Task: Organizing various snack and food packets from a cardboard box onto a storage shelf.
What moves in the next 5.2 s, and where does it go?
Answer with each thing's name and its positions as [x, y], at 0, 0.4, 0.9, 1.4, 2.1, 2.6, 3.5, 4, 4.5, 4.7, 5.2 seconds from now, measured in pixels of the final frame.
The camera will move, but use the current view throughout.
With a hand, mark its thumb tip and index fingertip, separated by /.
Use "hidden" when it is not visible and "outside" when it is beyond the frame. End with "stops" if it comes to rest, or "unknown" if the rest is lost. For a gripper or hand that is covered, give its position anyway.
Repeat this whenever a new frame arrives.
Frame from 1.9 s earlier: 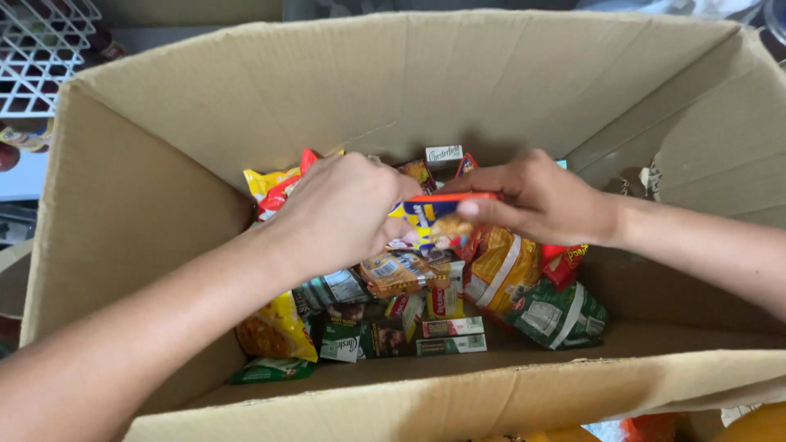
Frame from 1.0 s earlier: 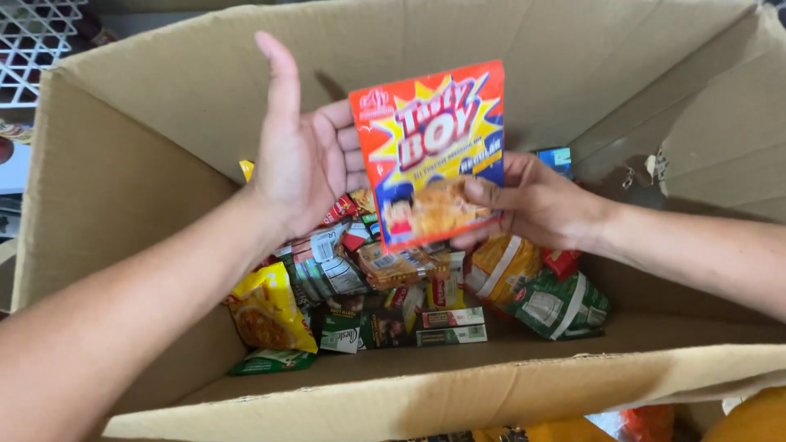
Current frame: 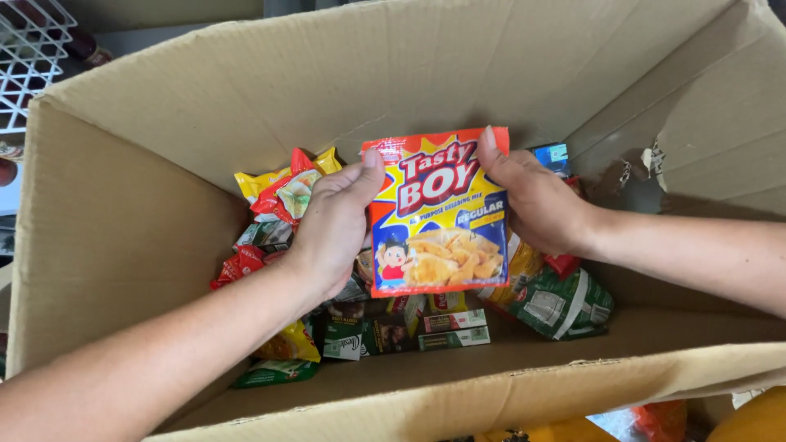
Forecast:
red Tasty Boy breading mix packet: [437, 211] [441, 193] [443, 187] [423, 172] [429, 182] [427, 214] [433, 186] [429, 175] [515, 101] outside outside
left hand: [376, 153]/[415, 168] [430, 221]/[437, 210] [436, 248]/[441, 205] [422, 222]/[427, 180] [417, 212]/[426, 194] [432, 203]/[429, 187] [406, 209]/[398, 161] [410, 212]/[412, 166] [474, 137]/[478, 81] [566, 47]/outside outside
right hand: [487, 135]/[440, 168] [461, 180]/[439, 165] [464, 171]/[441, 158] [451, 215]/[435, 167] [456, 188]/[440, 169] [453, 211]/[432, 198] [448, 211]/[446, 151] [449, 194]/[491, 96] [524, 128]/[524, 98] [613, 24]/outside outside

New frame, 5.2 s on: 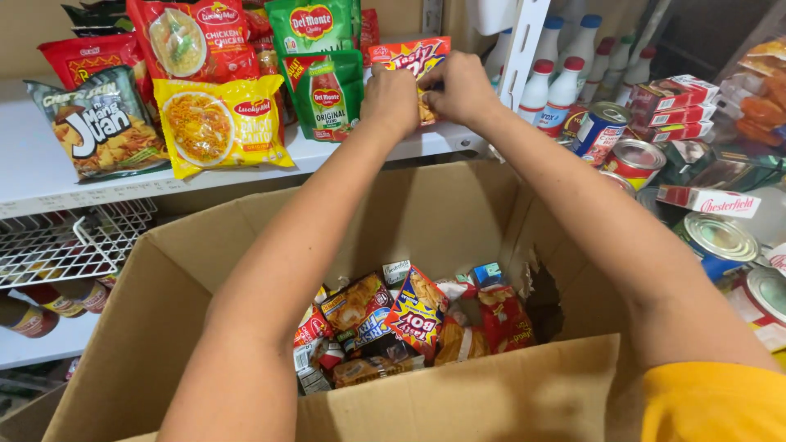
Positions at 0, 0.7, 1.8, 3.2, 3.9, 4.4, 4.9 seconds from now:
red Tasty Boy breading mix packet: [413, 74] [408, 77] [379, 92] [383, 83] [366, 108] hidden hidden
left hand: [415, 103]/[404, 87] [407, 107]/[400, 90] [394, 144]/[388, 109] [392, 138]/[386, 109] [369, 168]/[370, 168] [277, 317]/[279, 311] [297, 326]/[304, 300]
right hand: [429, 97]/[422, 80] [422, 98]/[420, 85] [402, 109]/[402, 100] [400, 116]/[403, 98] [382, 129]/[382, 113] [335, 266]/[340, 260] [354, 286]/[339, 274]

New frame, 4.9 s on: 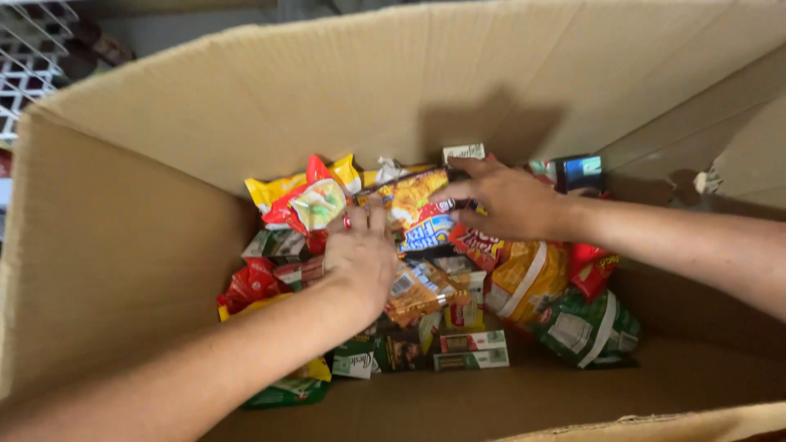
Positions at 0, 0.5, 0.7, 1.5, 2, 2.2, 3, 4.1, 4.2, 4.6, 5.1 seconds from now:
black Crispy Fry spicy packet: [415, 211] [420, 218] [418, 205] [418, 173] [459, 201] [476, 198] [456, 209] [450, 195] [452, 198] [471, 150] [458, 142]
left hand: [368, 267]/[373, 226] [386, 231]/[367, 173] [421, 223]/[421, 164] [433, 189]/[441, 173] [408, 194]/[421, 201] [450, 217]/[470, 214] [462, 207]/[465, 204] [459, 202]/[455, 187] [470, 219]/[466, 190] [467, 217]/[473, 191] [467, 235]/[458, 184]
right hand: [455, 223]/[430, 199] [455, 212]/[438, 203] [450, 225]/[437, 220] [516, 207]/[489, 216] [517, 217]/[506, 215] [535, 193]/[522, 183] [530, 168]/[489, 197] [501, 215]/[483, 194] [501, 214]/[481, 197] [550, 164]/[513, 143] [513, 232]/[496, 151]

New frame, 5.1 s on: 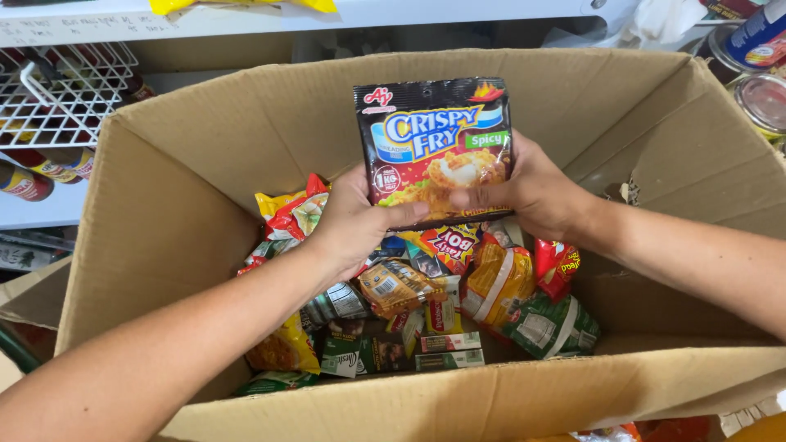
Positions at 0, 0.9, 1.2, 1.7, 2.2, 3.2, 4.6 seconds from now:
black Crispy Fry spicy packet: [435, 153] [437, 166] [430, 210] [434, 206] [431, 201] [420, 193] [424, 225]
left hand: [426, 207]/[421, 171] [411, 174]/[422, 173] [430, 230]/[414, 218] [403, 198]/[417, 180] [422, 218]/[420, 170] [393, 151]/[402, 150] [412, 190]/[415, 176]
right hand: [454, 198]/[443, 141] [468, 162]/[467, 125] [455, 196]/[455, 120] [452, 214]/[445, 182] [464, 189]/[449, 189] [472, 181]/[450, 165] [447, 207]/[424, 207]

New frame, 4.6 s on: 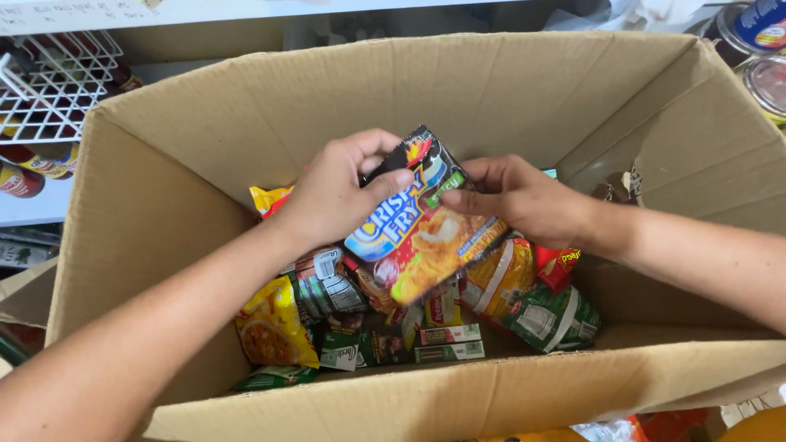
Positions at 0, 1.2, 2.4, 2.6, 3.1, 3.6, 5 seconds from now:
black Crispy Fry spicy packet: [424, 219] [509, 65] outside outside outside outside outside
left hand: [412, 183]/[415, 169] [472, 115]/[447, 59] outside outside outside outside [437, 134]/[435, 127]
right hand: [447, 200]/[425, 201] [567, 104]/[602, 10] outside outside outside outside [518, 75]/[513, 39]

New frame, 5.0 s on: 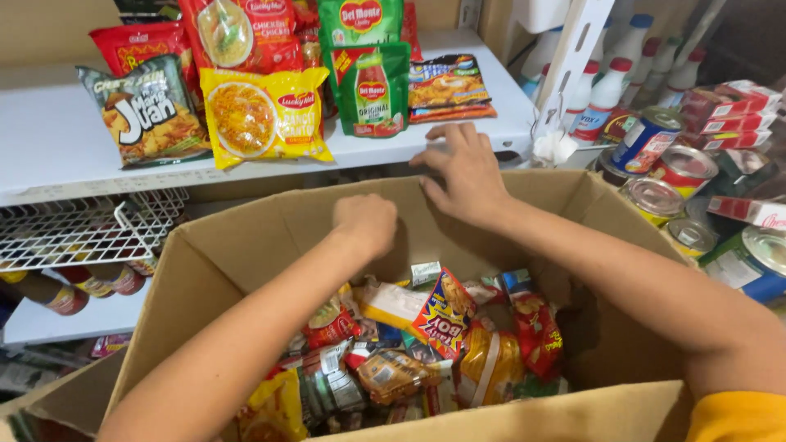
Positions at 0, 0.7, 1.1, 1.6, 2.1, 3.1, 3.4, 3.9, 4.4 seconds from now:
red Tasty Boy breading mix packet: [443, 313] [443, 313] [443, 313] [443, 313] [407, 307] [386, 280] [380, 272] [372, 272] [378, 291]
left hand: [385, 228]/[385, 223] [355, 350]/[355, 344] [419, 406]/[414, 395] [432, 396]/[430, 388] [378, 303]/[375, 288] [365, 252]/[369, 250] [368, 251]/[361, 247] [364, 254]/[359, 250] [375, 275]/[354, 249]
right hand: [426, 184]/[417, 163] [438, 302]/[409, 285] [416, 284]/[403, 275] [409, 260]/[391, 255] [423, 275]/[415, 268] [416, 275]/[414, 250] [407, 241]/[421, 247] [397, 252]/[402, 249] [381, 293]/[375, 292]

